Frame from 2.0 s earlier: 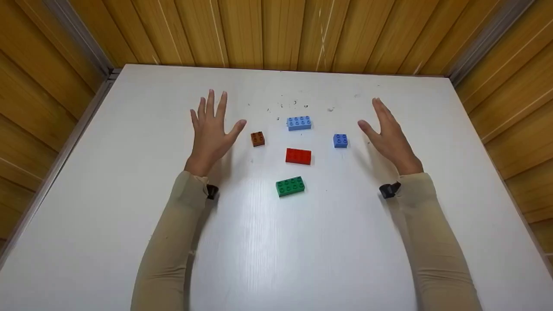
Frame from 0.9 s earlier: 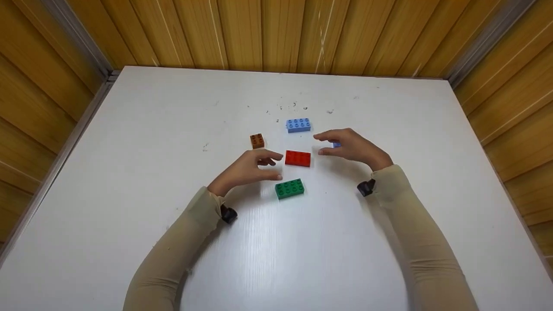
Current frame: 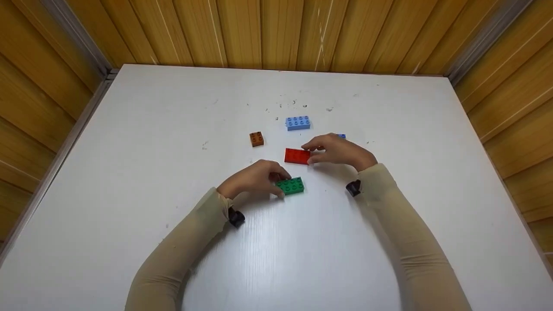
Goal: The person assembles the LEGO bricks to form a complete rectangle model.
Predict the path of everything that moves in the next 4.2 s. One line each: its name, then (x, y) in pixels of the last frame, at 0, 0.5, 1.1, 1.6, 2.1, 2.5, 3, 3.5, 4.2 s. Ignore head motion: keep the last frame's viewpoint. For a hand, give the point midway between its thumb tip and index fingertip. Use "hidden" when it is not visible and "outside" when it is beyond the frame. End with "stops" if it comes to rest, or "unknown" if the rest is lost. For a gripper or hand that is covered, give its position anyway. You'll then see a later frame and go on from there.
green 2x4 LEGO brick: (289, 186) (289, 186) (286, 181) (284, 177) (284, 173) (284, 172) stops
red 2x4 LEGO brick: (297, 156) (298, 156) (300, 158) (304, 161) (309, 163) (309, 166) stops
left hand: (292, 191) (291, 190) (288, 183) (286, 179) (285, 175) (285, 173) stops
right hand: (309, 160) (309, 161) (312, 163) (316, 164) (320, 166) (322, 169) stops

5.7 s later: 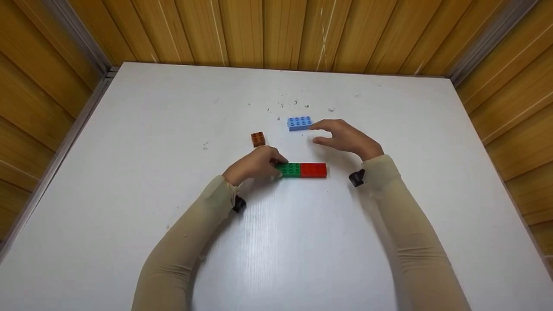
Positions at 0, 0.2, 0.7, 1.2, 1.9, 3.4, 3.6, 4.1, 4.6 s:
light blue 2x4 LEGO brick: (300, 124) (300, 124) (300, 123) (299, 123) (302, 127) (303, 135) (303, 136) (305, 140) (304, 146)
right hand: (315, 139) (313, 135) (309, 128) (308, 128) (308, 131) (310, 137) (311, 139) (314, 144) (313, 151)

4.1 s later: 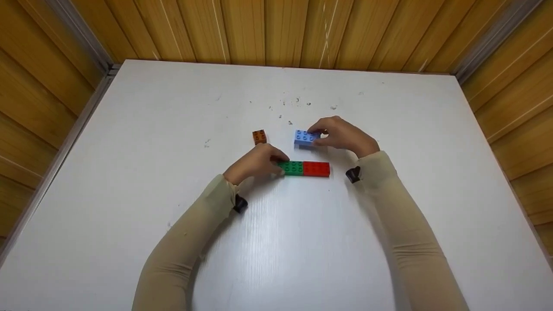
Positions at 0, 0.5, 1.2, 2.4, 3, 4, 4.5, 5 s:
light blue 2x4 LEGO brick: (307, 138) (306, 144) (307, 151) (304, 159) (304, 162) stops
right hand: (315, 142) (315, 149) (315, 157) (315, 165) (313, 167) stops

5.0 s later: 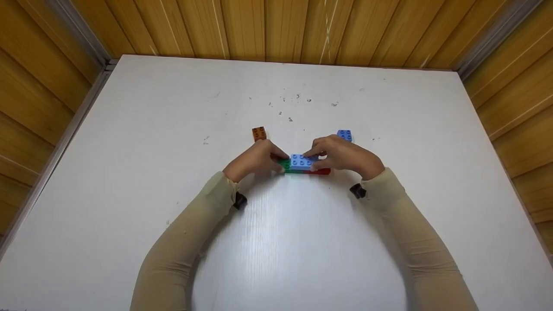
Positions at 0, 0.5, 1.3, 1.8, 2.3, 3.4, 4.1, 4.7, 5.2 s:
left hand: (291, 167) (291, 167) (291, 167) (291, 167) (291, 168) (272, 141) (264, 136) (266, 144) (266, 145)

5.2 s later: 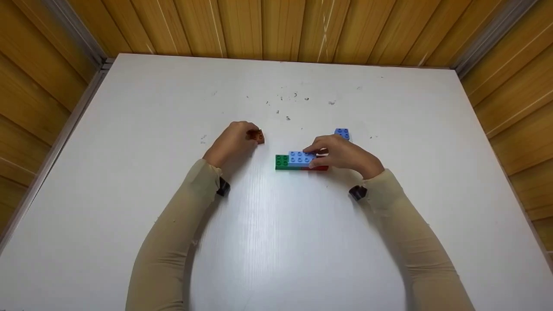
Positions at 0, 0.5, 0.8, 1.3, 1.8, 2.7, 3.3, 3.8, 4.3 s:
brown 2x2 LEGO brick: (257, 136) (258, 138) (260, 139) (265, 141) (271, 144) (277, 151) (280, 154) stops
left hand: (263, 144) (263, 142) (266, 143) (271, 146) (277, 150) (284, 155) (288, 158) stops

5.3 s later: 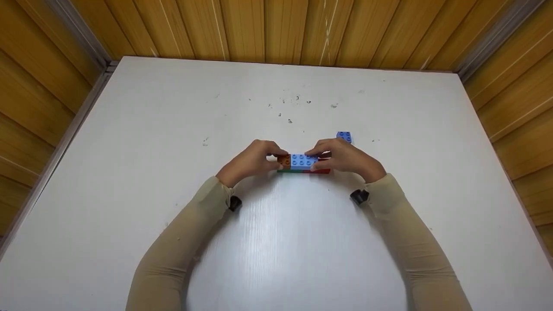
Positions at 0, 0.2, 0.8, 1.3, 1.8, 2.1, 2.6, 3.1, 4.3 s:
right hand: (312, 165) (312, 165) (313, 166) (312, 166) (316, 161) (322, 154) (333, 146) (342, 143) (349, 144)

